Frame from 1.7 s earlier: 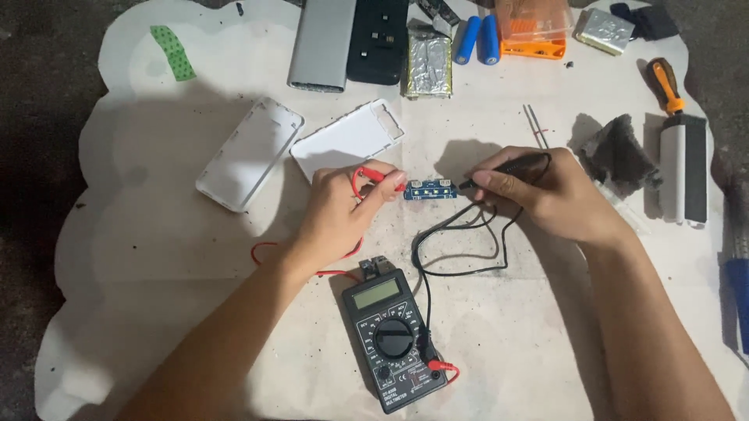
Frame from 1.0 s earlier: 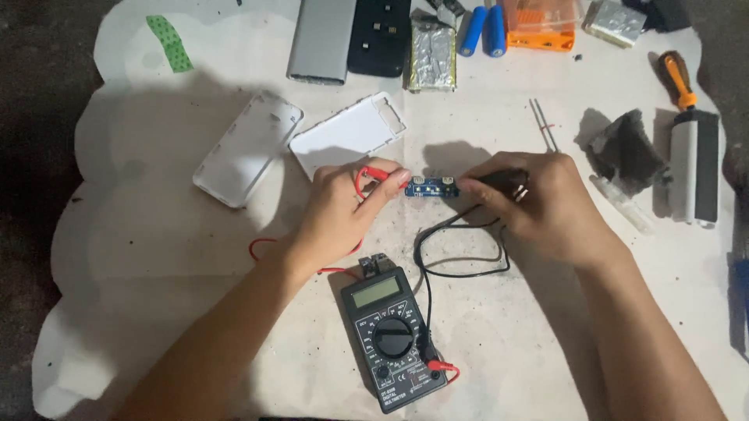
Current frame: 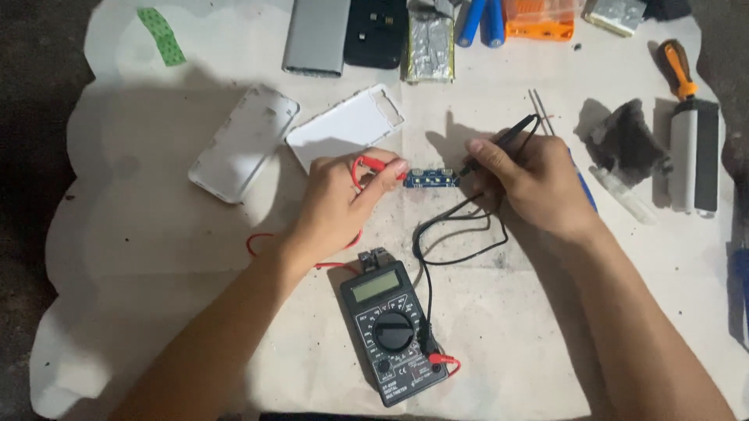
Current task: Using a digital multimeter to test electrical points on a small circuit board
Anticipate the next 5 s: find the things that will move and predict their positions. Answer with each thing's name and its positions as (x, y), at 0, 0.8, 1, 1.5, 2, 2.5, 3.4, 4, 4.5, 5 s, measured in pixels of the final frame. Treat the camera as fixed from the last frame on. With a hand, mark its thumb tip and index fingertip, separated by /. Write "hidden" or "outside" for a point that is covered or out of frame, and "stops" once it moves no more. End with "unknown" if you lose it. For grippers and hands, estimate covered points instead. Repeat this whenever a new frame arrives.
red multimeter probe: (380, 166) (379, 168) (379, 166) (387, 175) (404, 167) (378, 158) stops
black multimeter probe: (497, 145) (502, 150) (501, 158) (499, 150) (510, 135) (481, 188) (527, 144) (503, 156) stops
left hand: (400, 165)/(402, 172) (397, 163)/(401, 170) (396, 162)/(401, 168) (404, 171)/(410, 174) (417, 171)/(414, 182) (395, 157)/(399, 166) (392, 154)/(399, 162) (399, 162)/(404, 171) (394, 161)/(397, 170) (391, 160)/(393, 172)
right hand: (466, 145)/(467, 174) (476, 156)/(469, 150) (473, 164)/(465, 152) (473, 154)/(475, 166) (491, 127)/(489, 156) (447, 205)/(437, 162) (514, 120)/(478, 130) (471, 145)/(471, 171) (474, 155)/(478, 183) (481, 153)/(482, 176)

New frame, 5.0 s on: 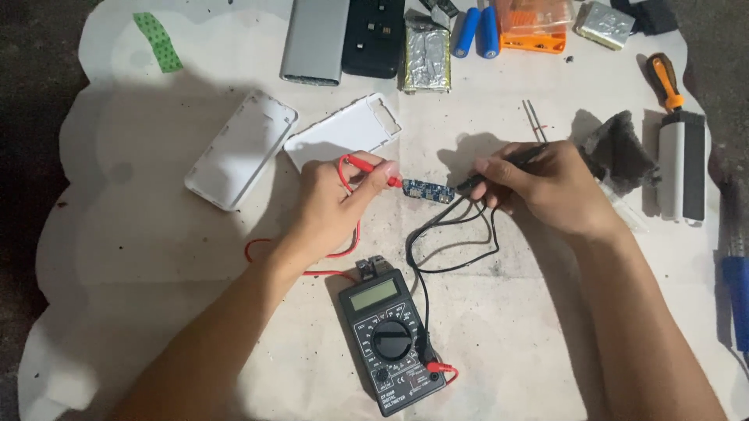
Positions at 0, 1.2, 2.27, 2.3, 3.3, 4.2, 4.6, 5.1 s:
black multimeter probe: (501, 167) (500, 169) (503, 169) (504, 169) (494, 157) (495, 158) (495, 154) (496, 150)
right hand: (474, 163)/(475, 186) (476, 168)/(474, 192) (479, 176)/(469, 181) (479, 175)/(469, 179) (472, 161)/(479, 163) (464, 156)/(461, 168) (472, 150)/(470, 162) (477, 148)/(484, 165)

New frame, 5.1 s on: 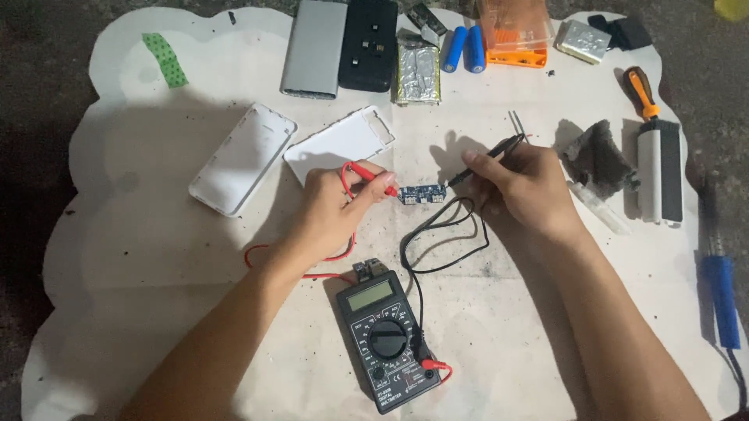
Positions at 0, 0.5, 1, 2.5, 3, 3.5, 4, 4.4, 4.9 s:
black multimeter probe: (483, 160) (485, 161) (475, 174) (502, 160) (487, 164) stops
right hand: (466, 159)/(473, 175) (462, 161)/(465, 180) (454, 175)/(453, 178) (488, 168)/(476, 167) (460, 176)/(454, 185) (461, 171)/(457, 180) (462, 162)/(463, 184) (463, 169)/(462, 183) (461, 173)/(457, 182)

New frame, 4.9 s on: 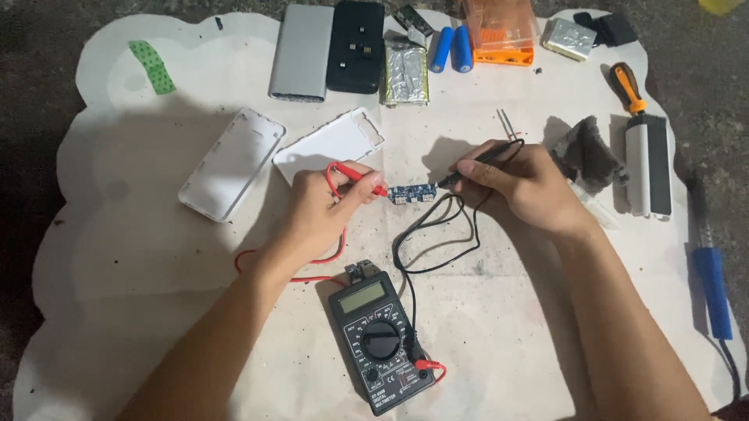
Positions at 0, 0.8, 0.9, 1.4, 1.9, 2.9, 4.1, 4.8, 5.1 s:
black multimeter probe: (477, 163) (476, 161) (478, 163) (476, 159) (483, 155) (463, 183) (472, 164) stops
right hand: (450, 171)/(446, 180) (455, 153)/(448, 170) (456, 153)/(449, 170) (452, 151)/(448, 168) (462, 151)/(467, 173) (438, 180)/(438, 185) (444, 151)/(442, 172) (446, 157)/(441, 173) (442, 152)/(435, 168)

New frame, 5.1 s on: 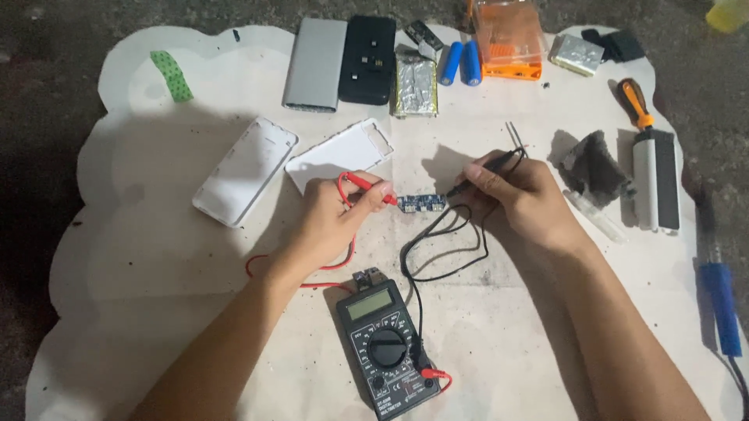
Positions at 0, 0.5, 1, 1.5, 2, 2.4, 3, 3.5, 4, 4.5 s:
red multimeter probe: (371, 188) (371, 187) (373, 185) (370, 190) (368, 187) (367, 184) (366, 183) (351, 178) (351, 174) (357, 185)
black multimeter probe: (482, 173) (499, 158) (485, 166) (479, 173) (480, 172) (482, 169) (478, 171) (476, 168) (481, 165) (469, 177)
small blue circuit board: (423, 203) (422, 197) (421, 199) (421, 199) (421, 199) (421, 199) (422, 208) (410, 195) (411, 195) (391, 214)
left hand: (385, 189)/(387, 195) (384, 191)/(385, 199) (383, 193)/(385, 202) (383, 189)/(386, 198) (382, 189)/(385, 195) (382, 185)/(385, 190) (382, 179)/(385, 187) (351, 153)/(366, 171) (353, 151)/(365, 170) (375, 177)/(377, 186)
right hand: (451, 161)/(444, 176) (482, 149)/(468, 166) (460, 165)/(453, 180) (459, 169)/(458, 183) (452, 173)/(447, 190) (452, 170)/(448, 187) (461, 158)/(457, 186) (471, 148)/(459, 176) (474, 146)/(464, 170) (448, 167)/(444, 181)

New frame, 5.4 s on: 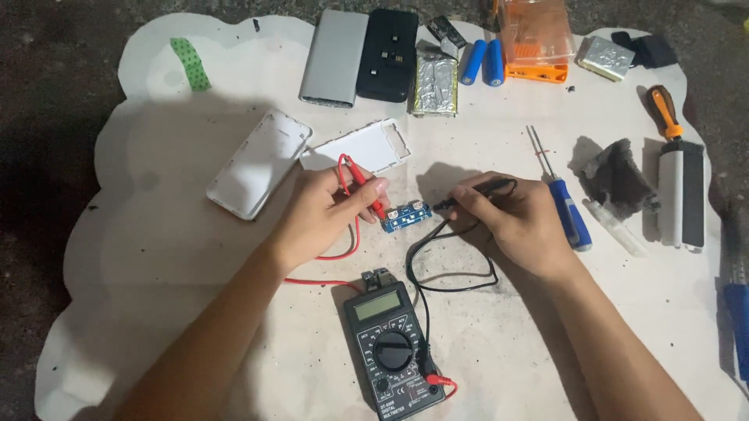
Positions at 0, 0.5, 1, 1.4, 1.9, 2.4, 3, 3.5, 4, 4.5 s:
red multimeter probe: (366, 189) (369, 188) (375, 187) (374, 188) (370, 185) (372, 186) (385, 197) (378, 182) (374, 182) (385, 185)
black multimeter probe: (470, 195) (475, 196) (478, 194) (482, 189) (484, 188) (472, 201) (473, 199) (474, 194) (479, 188) (468, 202)
left hand: (381, 185)/(382, 190) (383, 187)/(381, 191) (387, 187)/(388, 187) (391, 186)/(391, 188) (384, 185)/(386, 190) (386, 186)/(388, 189) (406, 197)/(396, 207) (393, 185)/(391, 190) (389, 182)/(391, 187) (406, 193)/(402, 194)
right hand: (449, 194)/(441, 199) (453, 195)/(447, 202) (463, 187)/(460, 189) (456, 193)/(449, 202) (455, 189)/(456, 207) (451, 199)/(456, 195) (452, 201)/(456, 196) (454, 191)/(454, 193) (452, 194)/(450, 199) (446, 201)/(450, 203)

